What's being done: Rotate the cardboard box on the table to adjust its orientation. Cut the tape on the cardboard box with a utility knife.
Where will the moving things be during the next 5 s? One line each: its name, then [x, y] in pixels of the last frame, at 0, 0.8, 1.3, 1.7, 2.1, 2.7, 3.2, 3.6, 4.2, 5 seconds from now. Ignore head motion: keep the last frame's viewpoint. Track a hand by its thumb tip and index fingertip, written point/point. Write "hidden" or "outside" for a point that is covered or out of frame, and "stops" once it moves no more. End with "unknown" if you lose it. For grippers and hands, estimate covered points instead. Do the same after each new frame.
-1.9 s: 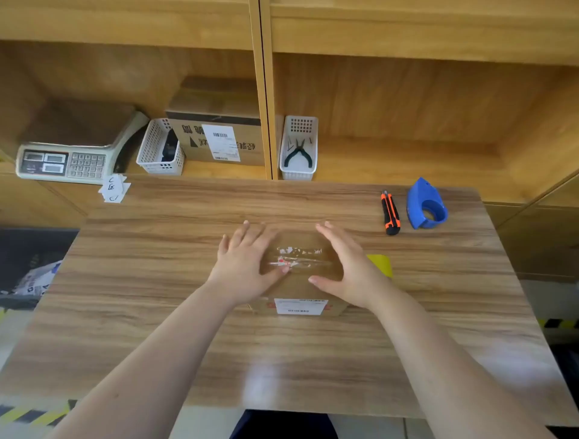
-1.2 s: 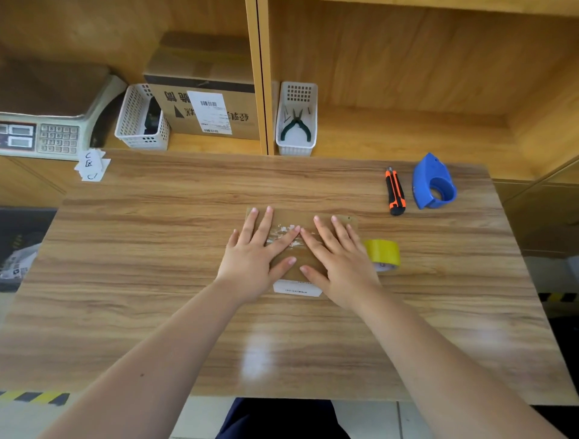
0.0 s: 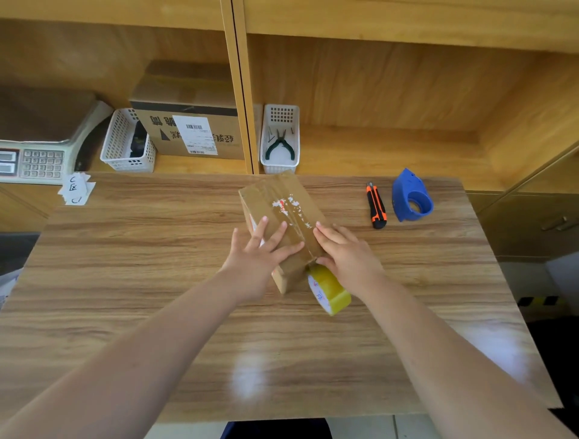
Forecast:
small taped cardboard box: [286, 228] [306, 201] [304, 202] [304, 202] [304, 202] [304, 202] [304, 202] [313, 206] [317, 206] [314, 211]
yellowish packing tape roll: [328, 290] [316, 266] [316, 266] [316, 266] [316, 266] [317, 266] [314, 275] [315, 280] [312, 290] [308, 291]
orange and black utility knife: [376, 205] [376, 205] [377, 201] [375, 204] [377, 197] [375, 220] [372, 232] [381, 240] [355, 254] [351, 257]
left hand: [269, 276]/[300, 236] [290, 234]/[304, 213] [309, 230]/[306, 220] [309, 229]/[303, 219] [292, 231]/[283, 219] [322, 263]/[306, 281] [319, 267]/[302, 284] [319, 268]/[305, 287] [317, 277]/[316, 289] [314, 278]/[314, 287]
right hand: [317, 257]/[315, 225] [380, 218]/[382, 214] [378, 212]/[381, 211] [371, 218]/[380, 222] [374, 214]/[369, 211] [379, 235]/[369, 233] [377, 233]/[367, 237] [383, 239]/[376, 241] [357, 264]/[380, 265] [354, 263]/[380, 263]

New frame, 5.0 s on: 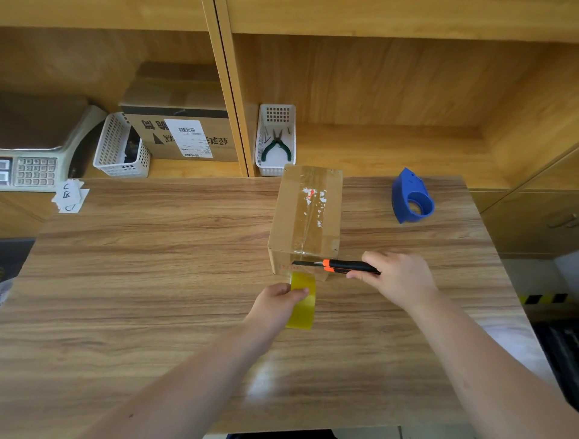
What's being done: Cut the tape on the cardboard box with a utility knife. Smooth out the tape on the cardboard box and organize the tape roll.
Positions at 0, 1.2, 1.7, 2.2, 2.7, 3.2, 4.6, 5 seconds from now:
yellowish packing tape roll: [301, 300] [267, 318] [269, 318] [268, 319] [268, 319] [268, 319] [274, 324] [268, 318]
orange and black utility knife: [345, 266] [328, 323] [320, 318] [324, 334] stops
left hand: [307, 288]/[308, 296] [273, 337]/[276, 324] [283, 338]/[279, 327] [293, 246]/[289, 216] [298, 248]/[290, 217] [294, 256]/[292, 213] [283, 303]/[280, 290] [283, 293]/[286, 297]
right hand: [349, 272]/[377, 272] [336, 327]/[341, 329] [331, 328]/[335, 326] [317, 260]/[328, 226] [304, 248]/[308, 218] [309, 252]/[308, 218] [298, 347]/[295, 296] [282, 339]/[287, 301]

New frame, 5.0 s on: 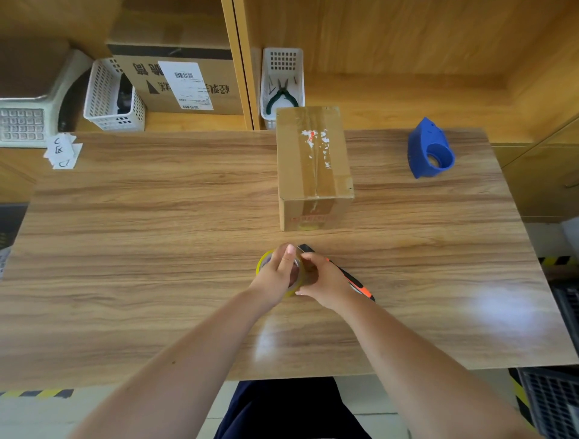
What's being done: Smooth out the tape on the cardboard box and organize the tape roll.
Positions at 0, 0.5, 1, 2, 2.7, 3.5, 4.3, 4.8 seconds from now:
yellowish packing tape roll: [281, 272] [307, 259] [322, 252] [311, 255] [329, 235] [330, 246] [331, 254] [330, 252]
left hand: [298, 245]/[300, 250] [304, 272]/[303, 229] [325, 272]/[314, 214] [326, 238]/[310, 240] [324, 189]/[326, 200] [321, 188]/[330, 210] [320, 203]/[329, 223] [321, 206]/[327, 223]
right hand: [296, 292]/[300, 256] [316, 243]/[313, 241] [332, 231]/[328, 233] [325, 201]/[323, 210] [331, 182]/[324, 155] [337, 209]/[336, 193] [335, 210]/[333, 202] [333, 218]/[329, 213]

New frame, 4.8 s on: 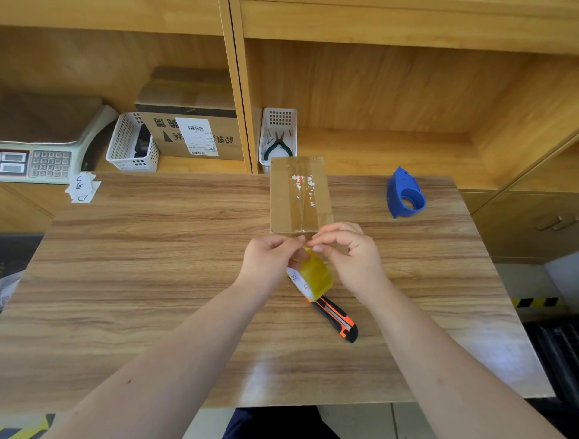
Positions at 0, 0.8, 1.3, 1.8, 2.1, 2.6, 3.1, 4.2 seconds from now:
yellowish packing tape roll: [309, 275] [304, 280] [303, 265] [303, 253] [300, 243] [300, 223] [284, 217] [273, 195]
left hand: [302, 237]/[307, 251] [304, 251]/[300, 259] [307, 254]/[297, 234] [312, 256]/[303, 222] [309, 248]/[301, 209] [318, 215]/[297, 173] [301, 227]/[276, 171] [284, 232]/[264, 164]
right hand: [313, 247]/[308, 242] [307, 248]/[305, 244] [306, 232]/[304, 230] [323, 216]/[321, 216] [320, 220]/[317, 220] [325, 208]/[318, 204] [318, 203]/[314, 194] [285, 229]/[300, 183]

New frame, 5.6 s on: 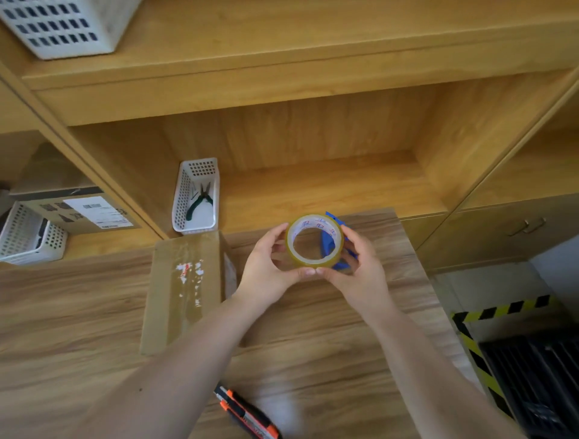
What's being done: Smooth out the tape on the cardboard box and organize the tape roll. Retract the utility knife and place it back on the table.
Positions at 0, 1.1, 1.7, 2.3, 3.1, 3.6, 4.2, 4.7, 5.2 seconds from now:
yellowish packing tape roll: [315, 241] [388, 240] [383, 245] stops
orange and black utility knife: [248, 416] [248, 416] [248, 416] [248, 416] [248, 416] [243, 410] [268, 424] [278, 413] [284, 396]
left hand: [320, 270]/[292, 223] [382, 225]/[379, 230] [375, 222]/[368, 226] [323, 269]/[331, 260] [232, 403]/[241, 392] outside/[234, 418] [256, 408]/[269, 407] [265, 397]/[279, 389] [267, 378]/[282, 379]
right hand: [316, 272]/[339, 229] [387, 257]/[406, 236] [382, 258]/[396, 236] [347, 292]/[350, 271] [261, 418]/[261, 395] [248, 438]/[257, 409] [262, 411]/[261, 423] [262, 390]/[263, 419] [278, 396]/[273, 391]

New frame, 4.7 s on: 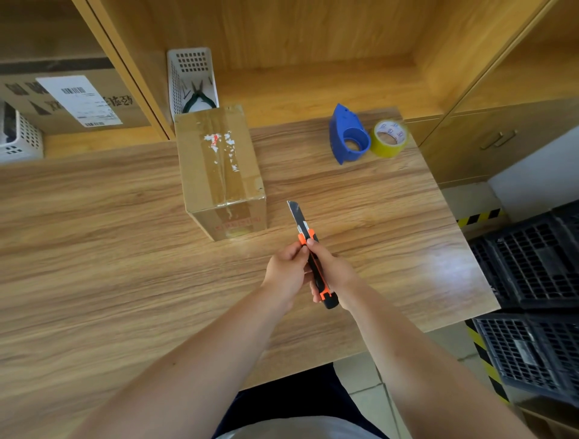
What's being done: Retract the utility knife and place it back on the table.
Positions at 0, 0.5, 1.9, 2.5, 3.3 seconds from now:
orange and black utility knife: [316, 262] [320, 248] [331, 164] [319, 145] [316, 145]
left hand: [305, 249]/[316, 243] [306, 233]/[319, 235] [315, 147]/[320, 148] [306, 136]/[314, 133] [308, 138]/[313, 145]
right hand: [303, 241]/[299, 272] [317, 246]/[309, 246] [343, 189]/[342, 180] [329, 168]/[328, 163] [320, 169]/[318, 160]

